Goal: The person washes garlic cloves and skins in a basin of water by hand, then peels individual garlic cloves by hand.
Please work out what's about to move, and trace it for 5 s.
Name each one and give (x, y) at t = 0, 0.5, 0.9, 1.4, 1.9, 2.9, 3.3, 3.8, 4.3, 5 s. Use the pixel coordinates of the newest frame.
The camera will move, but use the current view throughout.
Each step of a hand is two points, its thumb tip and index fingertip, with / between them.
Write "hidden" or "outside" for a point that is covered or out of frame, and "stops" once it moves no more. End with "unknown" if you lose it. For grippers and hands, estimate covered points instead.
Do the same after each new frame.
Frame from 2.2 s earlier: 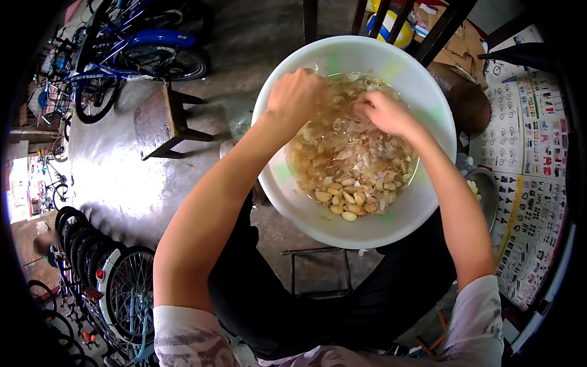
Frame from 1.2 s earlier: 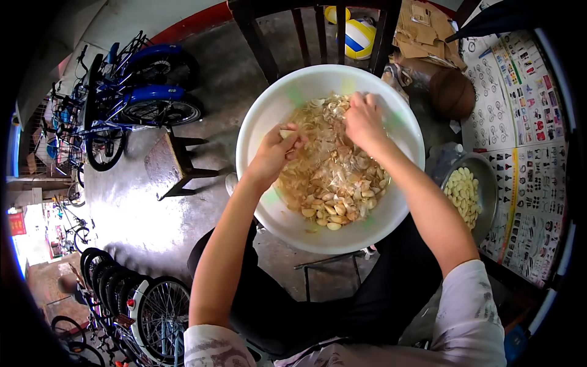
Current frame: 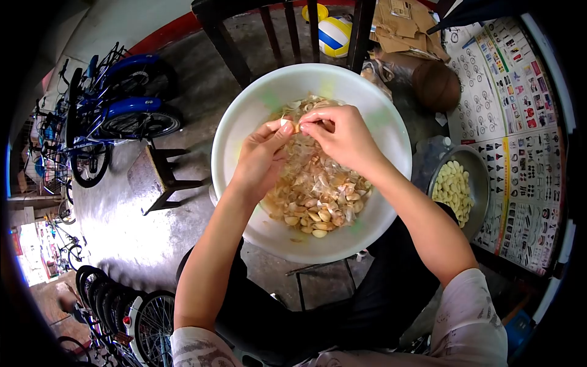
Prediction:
plump garlic clove: (287, 123) (292, 123) (267, 108) (289, 133) (287, 140) (282, 138) (275, 130) (262, 134) (267, 150) (262, 150)
left hand: (285, 125)/(294, 123) (300, 126)/(298, 114) (261, 106)/(280, 100) (299, 145)/(293, 127) (295, 154)/(289, 135) (290, 154)/(284, 133) (276, 135)/(284, 123) (262, 136)/(257, 130) (283, 154)/(271, 140) (271, 155)/(273, 148)
right hand: (304, 125)/(303, 126) (304, 125)/(303, 128) (307, 128)/(308, 123) (299, 131)/(294, 120) (298, 139)/(292, 132) (290, 136)/(296, 132) (289, 134)/(292, 129) (291, 144)/(298, 139) (280, 148)/(278, 144) (280, 150)/(282, 145)

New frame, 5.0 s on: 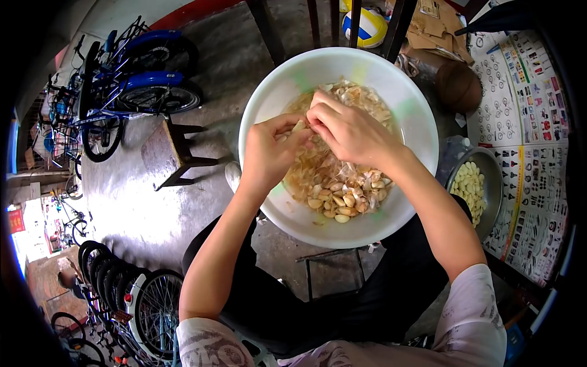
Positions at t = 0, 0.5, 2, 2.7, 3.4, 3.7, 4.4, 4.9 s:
plump garlic clove: (299, 126) (294, 114) (302, 115) (307, 119) (320, 131) (322, 135) (326, 144) (290, 111)
left hand: (307, 132)/(308, 126) (293, 112)/(299, 111) (306, 120)/(297, 103) (306, 124)/(304, 100) (306, 117)/(308, 107) (315, 128)/(323, 125) (332, 153)/(333, 149) (298, 111)/(302, 111)
right hand: (318, 127)/(320, 123) (325, 118)/(330, 113) (329, 113)/(332, 113) (341, 93)/(344, 85) (322, 117)/(325, 120) (350, 90)/(345, 94) (338, 111)/(332, 111) (356, 109)/(348, 109)

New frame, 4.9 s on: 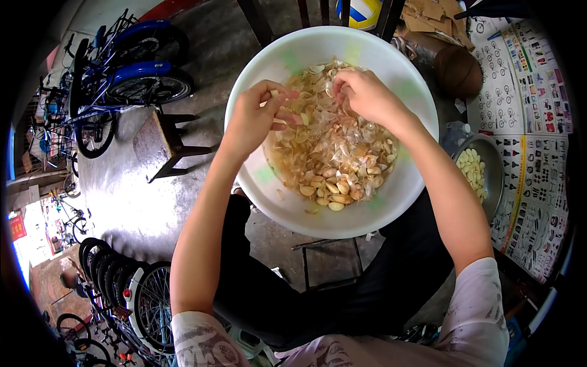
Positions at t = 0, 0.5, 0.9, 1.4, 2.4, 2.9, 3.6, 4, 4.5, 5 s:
plump garlic clove: (274, 94) hidden hidden hidden hidden hidden (287, 99) (285, 99) (274, 92) (280, 101)
slender garlic clove: hidden hidden hidden hidden (314, 87) (316, 87) (320, 88) (322, 89) (305, 74) (315, 89)
left hand: (284, 94)/(289, 94) (295, 126)/(304, 116) (307, 122)/(302, 109) (296, 96)/(303, 98) (308, 90)/(310, 84) (317, 108)/(320, 101) (317, 97)/(319, 96) (325, 103)/(319, 99) (310, 86)/(313, 87) (314, 97)/(314, 99)
right hand: (348, 90)/(340, 91) (338, 102)/(341, 100) (342, 88)/(338, 90) (343, 93)/(338, 74) (325, 84)/(317, 79) (325, 94)/(312, 87) (332, 86)/(324, 76) (331, 89)/(331, 83) (332, 91)/(339, 87) (329, 89)/(328, 77)

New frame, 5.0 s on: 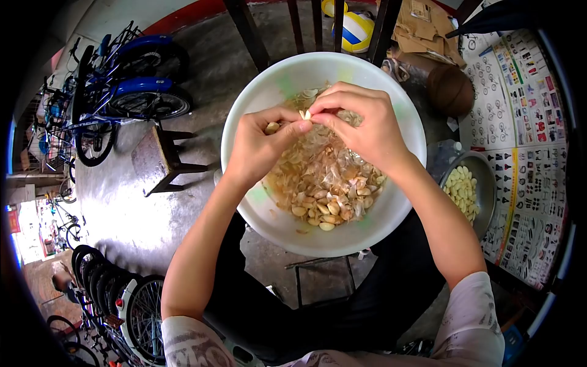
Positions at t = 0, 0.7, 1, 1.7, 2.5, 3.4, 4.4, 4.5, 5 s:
plump garlic clove: (272, 128) (267, 121) (273, 127) (275, 131) (280, 136) hidden (280, 135) stops
slender garlic clove: (305, 116) (294, 101) (307, 120) (311, 117) (309, 119) (308, 112) (311, 120) (311, 125) (310, 129)
left hand: (304, 123)/(305, 124) (296, 108)/(304, 118) (311, 131)/(302, 128) (307, 128)/(300, 121) (305, 125)/(304, 117) (304, 118)/(312, 120) (307, 124)/(309, 125) (308, 130)/(309, 130) (311, 136)/(311, 133)
right hand: (317, 116)/(317, 105) (318, 122)/(325, 118) (320, 114)/(311, 93) (321, 110)/(322, 86) (319, 115)/(321, 88) (320, 114)/(314, 104) (320, 120)/(324, 113) (321, 127)/(323, 120) (320, 130)/(324, 127)

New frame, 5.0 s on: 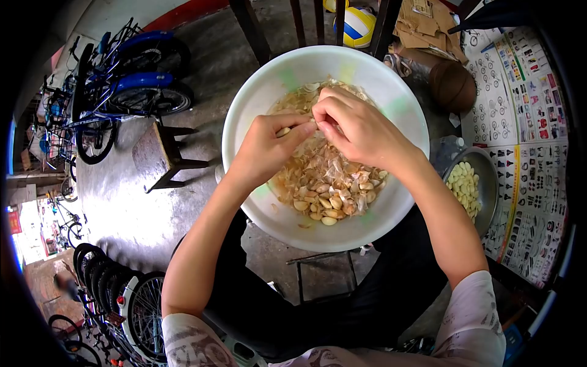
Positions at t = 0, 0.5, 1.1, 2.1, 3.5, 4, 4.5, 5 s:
plump garlic clove: (283, 131) (277, 125) (269, 118) (276, 131) hidden (304, 135) hidden hidden
slender garlic clove: (313, 122) (293, 105) (317, 100) (309, 122) (321, 131) (319, 133) hidden hidden
left hand: (313, 129)/(313, 126) (285, 101)/(306, 105) (301, 106)/(305, 111) (298, 129)/(304, 114) (314, 135)/(320, 120) (293, 117)/(303, 98) (291, 115)/(299, 105) (283, 119)/(284, 110)
right hand: (322, 122)/(326, 120) (330, 134)/(327, 125) (320, 111)/(317, 100) (325, 122)/(313, 103) (325, 99)/(297, 110) (311, 116)/(294, 115) (313, 118)/(310, 119) (330, 120)/(335, 118)

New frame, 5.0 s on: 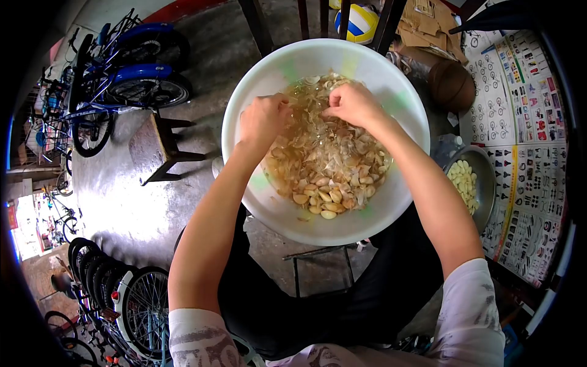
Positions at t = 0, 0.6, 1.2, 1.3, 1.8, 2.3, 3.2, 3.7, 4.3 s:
left hand: (284, 111)/(285, 102) (292, 118)/(285, 109) (285, 109)/(285, 105) (286, 106)/(284, 104) (308, 98)/(305, 87) (289, 82)/(298, 65) (307, 148)/(309, 138) (301, 140)/(306, 125) (321, 102)/(312, 79)
right hand: (332, 114)/(337, 112) (340, 94)/(328, 92) (347, 91)/(339, 91) (344, 87)/(336, 89) (342, 76)/(331, 78) (329, 65)/(338, 86) (459, 204)/(459, 200) (397, 133)/(392, 126) (331, 95)/(335, 80)

